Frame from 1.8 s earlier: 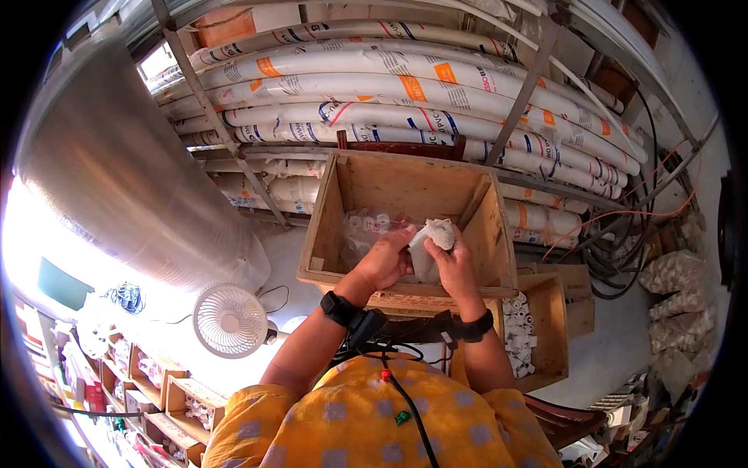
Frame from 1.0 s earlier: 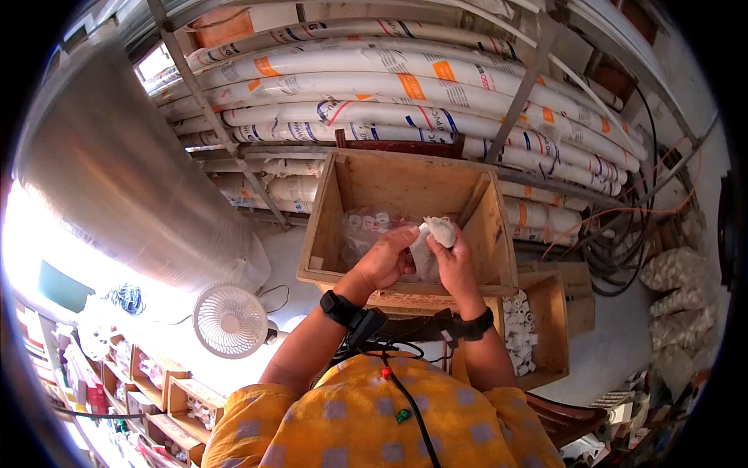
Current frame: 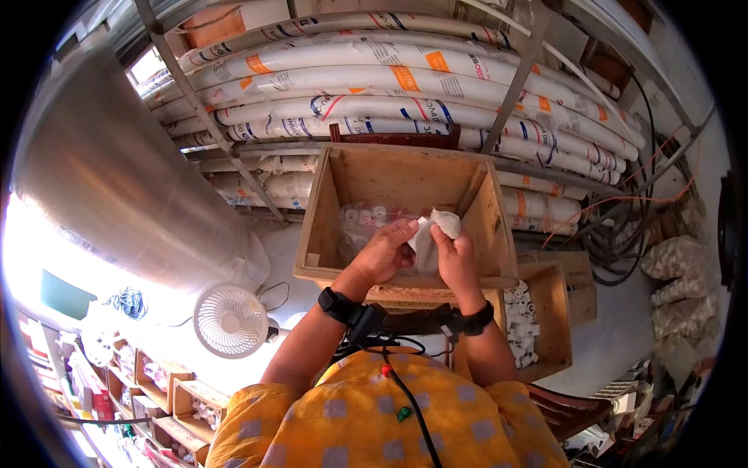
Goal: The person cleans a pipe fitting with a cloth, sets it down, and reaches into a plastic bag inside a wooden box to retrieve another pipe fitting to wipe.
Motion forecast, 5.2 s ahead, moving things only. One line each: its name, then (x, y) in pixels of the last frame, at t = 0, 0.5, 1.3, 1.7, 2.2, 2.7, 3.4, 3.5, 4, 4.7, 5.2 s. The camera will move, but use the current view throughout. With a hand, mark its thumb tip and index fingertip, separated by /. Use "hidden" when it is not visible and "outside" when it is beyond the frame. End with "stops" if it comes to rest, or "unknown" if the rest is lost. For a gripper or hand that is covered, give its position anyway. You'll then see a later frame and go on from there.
right hand: (432, 228)/(433, 220) (420, 234)/(425, 220) (424, 232)/(429, 218) (426, 231)/(433, 215) (427, 231)/(430, 220) (416, 238)/(426, 219) (414, 238)/(426, 218) (419, 236)/(428, 218) (432, 229)/(437, 217) (433, 228)/(435, 218) (422, 233)/(429, 220)

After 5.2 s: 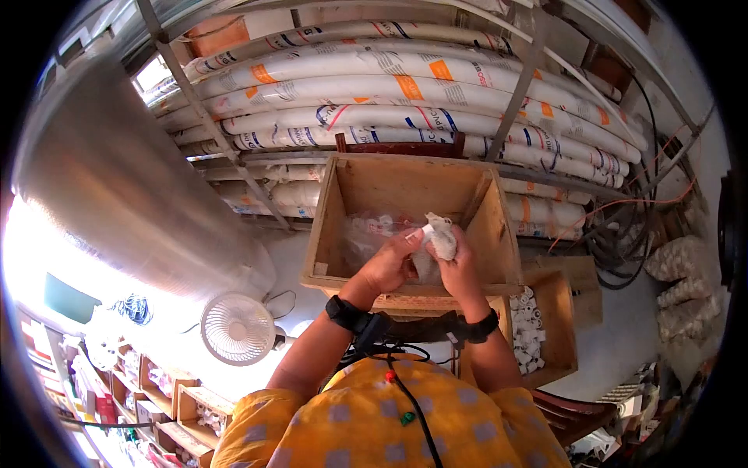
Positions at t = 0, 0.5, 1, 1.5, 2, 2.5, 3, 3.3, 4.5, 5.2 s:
white plastic pipe fitting: (423, 234) (419, 234) (424, 236) (420, 239) (424, 240) (423, 249) (423, 258) (422, 249) (425, 235) (421, 239)

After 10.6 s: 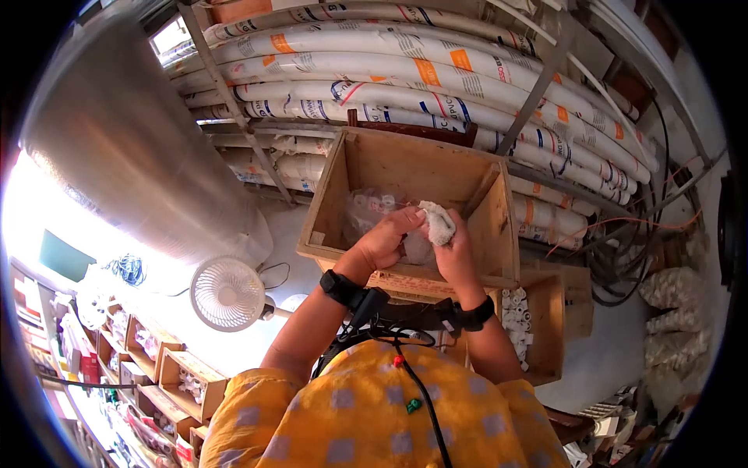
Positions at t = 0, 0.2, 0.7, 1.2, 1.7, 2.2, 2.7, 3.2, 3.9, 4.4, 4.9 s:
off-white cloth: (436, 225) (440, 226) (429, 224) (444, 225) (436, 227) (435, 225) (449, 223) (460, 221) (457, 225) stops
white plastic pipe fitting: hidden hidden (425, 214) (430, 214) (424, 215) (416, 223) (423, 221) (433, 224) stops
left hand: (420, 210)/(433, 217) (421, 208)/(429, 219) (414, 206)/(425, 212) (422, 216)/(432, 221) (417, 211)/(428, 217) (412, 207)/(427, 209) (427, 225)/(439, 214) (435, 237)/(434, 215) (434, 246)/(439, 217) (438, 243)/(440, 222) (437, 231)/(438, 226)
right hand: (424, 227)/(433, 213) (430, 222)/(434, 215) (421, 224)/(428, 212) (434, 219)/(437, 216) (424, 225)/(433, 219) (420, 233)/(432, 211) (439, 223)/(443, 213) (450, 217)/(451, 211) (447, 221)/(448, 213) (442, 229)/(449, 216) (442, 226)/(447, 216)

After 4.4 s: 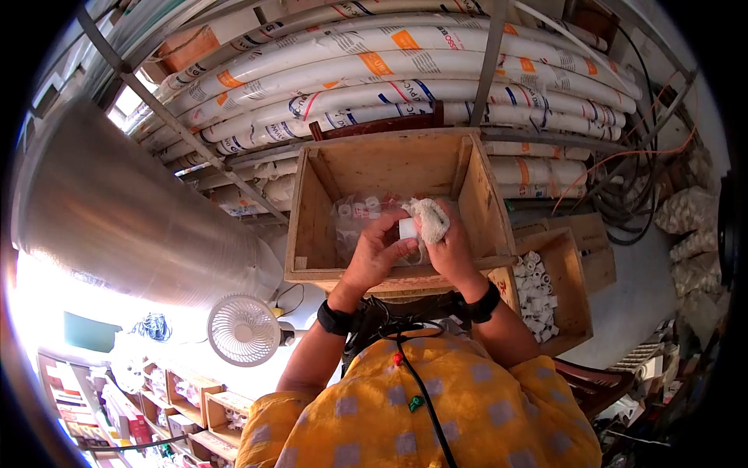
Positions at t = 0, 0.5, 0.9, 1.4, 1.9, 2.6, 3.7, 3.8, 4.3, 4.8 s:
off-white cloth: (430, 220) (428, 221) (437, 213) (434, 218) (431, 221) (426, 220) (430, 218) (416, 224) (426, 222) (410, 228)
right hand: (415, 225)/(420, 209) (415, 223)/(419, 210) (425, 215)/(424, 203) (419, 220)/(423, 205) (423, 222)/(426, 208) (416, 225)/(420, 204) (417, 228)/(420, 206) (409, 234)/(412, 208) (416, 226)/(420, 210) (406, 240)/(403, 211)

